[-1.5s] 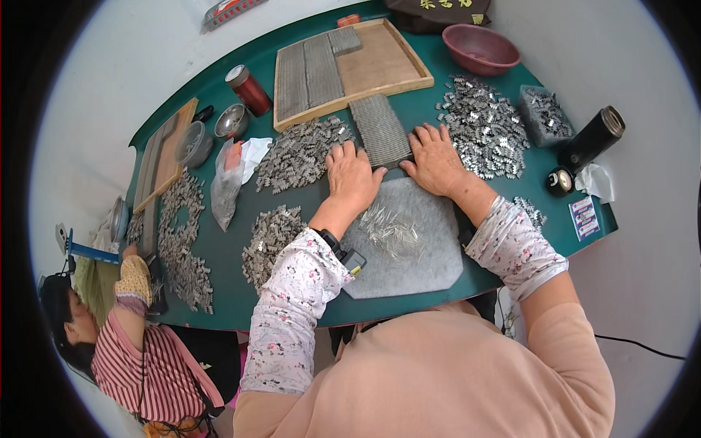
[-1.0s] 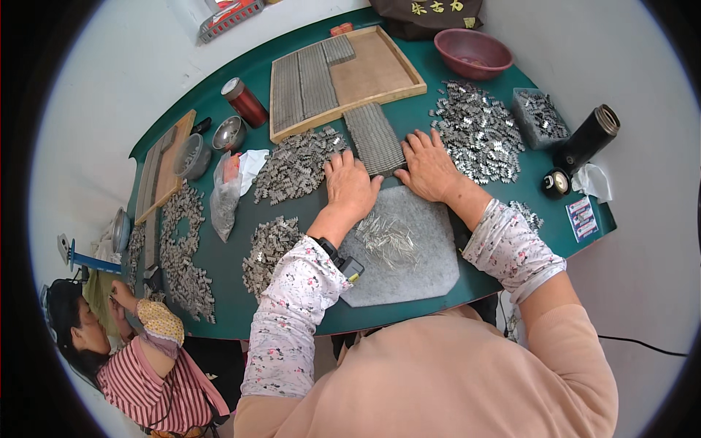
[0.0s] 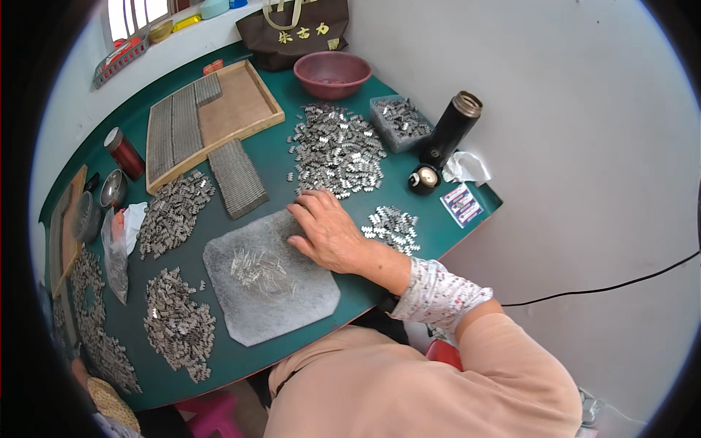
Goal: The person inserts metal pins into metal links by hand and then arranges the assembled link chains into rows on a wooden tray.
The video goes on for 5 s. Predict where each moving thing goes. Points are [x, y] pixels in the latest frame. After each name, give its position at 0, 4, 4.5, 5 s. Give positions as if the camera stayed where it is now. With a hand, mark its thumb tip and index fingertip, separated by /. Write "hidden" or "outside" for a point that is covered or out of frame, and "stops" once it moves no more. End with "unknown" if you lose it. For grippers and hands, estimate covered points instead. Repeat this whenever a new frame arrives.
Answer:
right hand: [295, 241]/[292, 205] [328, 289]/[310, 272] [273, 206]/[255, 180] [279, 216]/[261, 194]

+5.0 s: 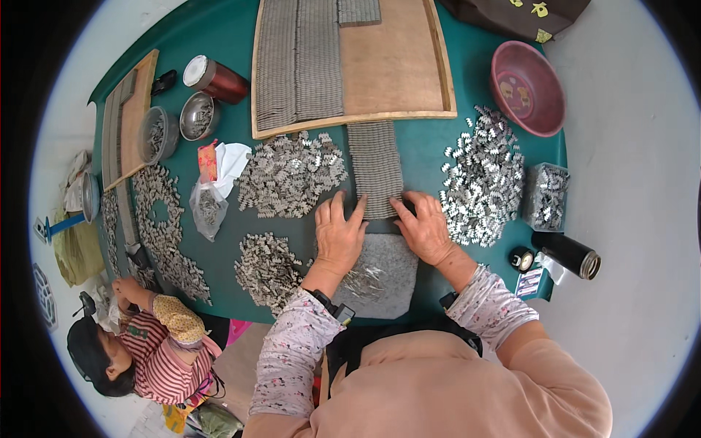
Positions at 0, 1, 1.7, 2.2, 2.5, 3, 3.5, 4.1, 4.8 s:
batch of metal link chains: [381, 207] [382, 220] [369, 79] [364, 32] stops
batch of metal link chains: [378, 181] [378, 181] [378, 181] [378, 181] [378, 181] [378, 181] [378, 181] [376, 187] [379, 198]
left hand: [363, 224]/[364, 196] [368, 233]/[368, 208] [351, 100]/[351, 79] [345, 48]/[348, 31] [347, 46]/[349, 21] [355, 49]/[353, 21] [352, 206]/[357, 173] [362, 211]/[363, 179] [367, 214]/[366, 184]
right hand: [400, 220]/[394, 199] [399, 227]/[393, 207] [387, 96]/[387, 74] [376, 50]/[378, 30] [380, 44]/[395, 19] [373, 50]/[393, 22] [405, 196]/[401, 160] [400, 198]/[393, 173] [401, 207]/[394, 184]

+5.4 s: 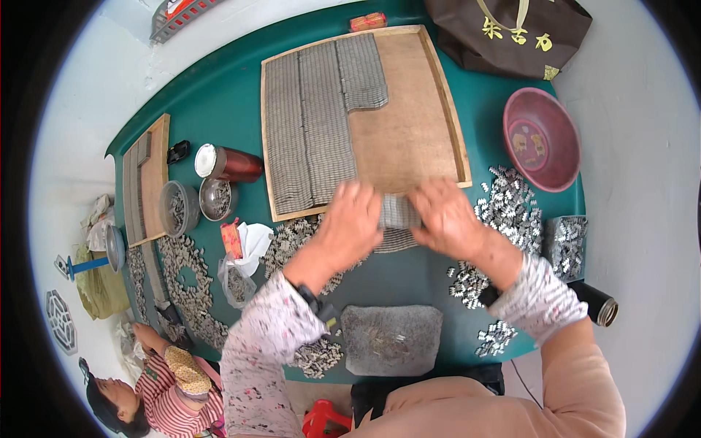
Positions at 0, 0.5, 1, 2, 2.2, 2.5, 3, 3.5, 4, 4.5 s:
batch of metal link chains: [396, 211] [375, 128] [374, 120] [369, 116] stops
batch of metal link chains: [394, 241] [394, 241] [394, 241] [394, 241] [394, 241] [394, 241] [389, 240] [391, 241] [398, 255] [403, 230]
left hand: [377, 230]/[378, 198] [355, 144]/[356, 123] [360, 138]/[357, 102] [360, 134]/[348, 96] [373, 200]/[363, 157] [379, 270]/[373, 232] [378, 257]/[376, 230] [381, 256]/[378, 229] [383, 269]/[383, 241] [383, 246]/[383, 219]
right hand: [417, 229]/[413, 200] [388, 143]/[388, 119] [386, 133]/[395, 93] [398, 160]/[406, 118] [416, 248]/[411, 209] [414, 257]/[404, 226] [411, 248]/[404, 225] [411, 247]/[403, 223] [415, 265]/[406, 239] [420, 244]/[409, 211]

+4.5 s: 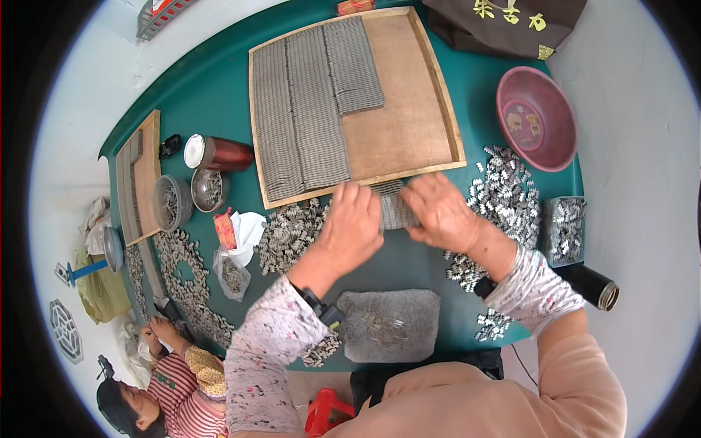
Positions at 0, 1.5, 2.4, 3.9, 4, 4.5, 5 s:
batch of metal link chains: [395, 212] [366, 122] [368, 122] [362, 122] stops
left hand: [376, 229]/[375, 202] [360, 140]/[345, 101] [368, 143]/[358, 103] [370, 224]/[366, 187] [372, 223]/[367, 188] [374, 215]/[368, 190] [370, 211]/[369, 191]
right hand: [414, 227]/[402, 193] [377, 140]/[387, 99] [374, 135]/[390, 94] [403, 209]/[391, 183] [401, 209]/[391, 183] [398, 206]/[394, 182] [395, 206]/[389, 184]

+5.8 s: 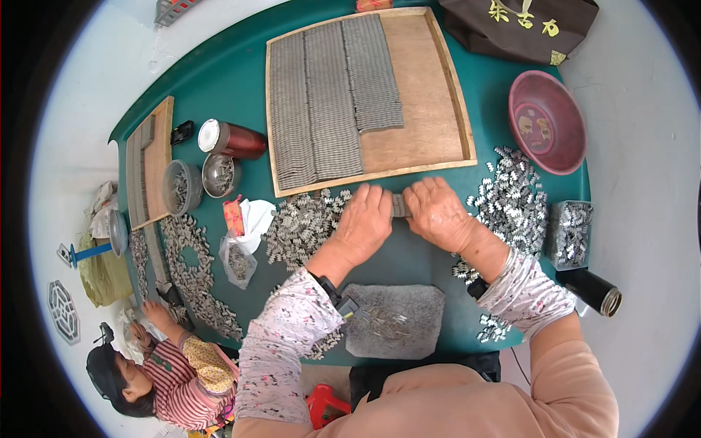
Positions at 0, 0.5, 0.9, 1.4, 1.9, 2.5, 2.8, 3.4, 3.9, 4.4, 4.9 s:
batch of metal link chains: [399, 205] [391, 142] [387, 136] [391, 134] [387, 140] stops
left hand: [385, 216]/[389, 190] [372, 156]/[377, 140] [373, 152]/[375, 130] [387, 149]/[387, 112] [390, 150]/[385, 113] stops
right hand: [416, 210]/[412, 193] [403, 153]/[403, 140] [401, 149]/[410, 115] [394, 149]/[412, 112] [388, 127]/[409, 98] [385, 118]/[406, 90] [383, 110]/[406, 83] [382, 67]/[402, 47] [397, 85]/[412, 67] [406, 160]/[414, 134] [395, 137]/[410, 116]

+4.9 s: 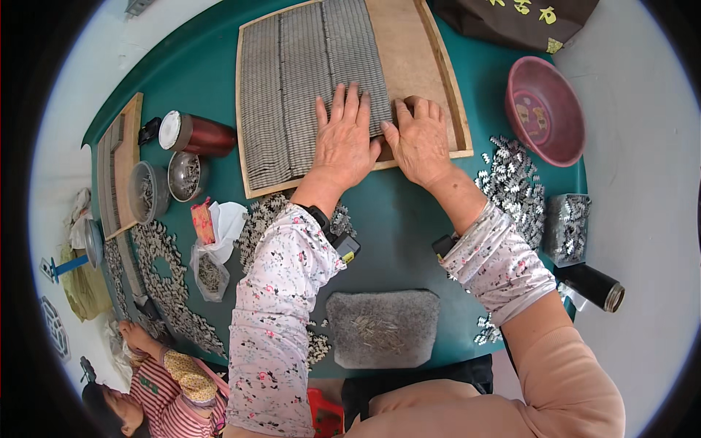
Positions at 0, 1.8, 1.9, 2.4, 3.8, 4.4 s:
single metal link chain: hidden [369, 132] [369, 132] [369, 127] [354, 114] [349, 120]
left hand: [374, 137]/[365, 94] [367, 249]/[365, 223] [367, 257]/[367, 234] [354, 147]/[350, 123] [349, 130]/[353, 119] [345, 133]/[344, 122]
right hand: [381, 126]/[397, 102] [445, 322]/[446, 306] [446, 324]/[446, 309] [449, 335]/[446, 324] [450, 334]/[449, 325] [440, 356]/[439, 348]

